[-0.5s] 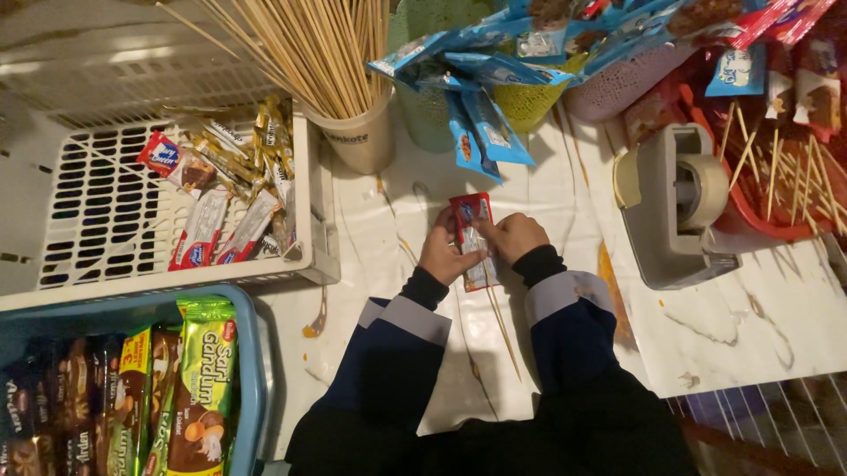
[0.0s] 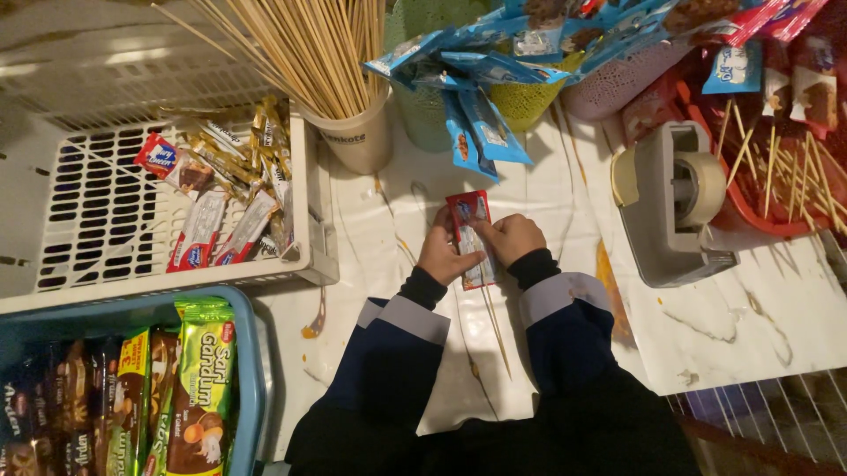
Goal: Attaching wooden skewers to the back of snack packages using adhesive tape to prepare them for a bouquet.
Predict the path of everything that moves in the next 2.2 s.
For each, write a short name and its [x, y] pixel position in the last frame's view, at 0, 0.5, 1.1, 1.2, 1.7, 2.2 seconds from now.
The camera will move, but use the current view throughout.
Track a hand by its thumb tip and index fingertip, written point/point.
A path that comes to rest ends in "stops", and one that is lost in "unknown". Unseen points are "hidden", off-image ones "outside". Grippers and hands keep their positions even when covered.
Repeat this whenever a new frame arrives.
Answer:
red snack packet on a wooden skewer: [472, 238] [476, 239] [465, 252] [464, 249] [469, 221] [462, 202]
left hand: [482, 254]/[463, 204] [480, 245]/[467, 206] [459, 228]/[457, 207] [454, 226]/[451, 206] [454, 222]/[448, 197] [444, 221]/[429, 190]
right hand: [474, 222]/[494, 249] [479, 242]/[511, 257] [473, 238]/[476, 239] [471, 236]/[474, 239] [470, 248]/[477, 219] [524, 268]/[521, 258]

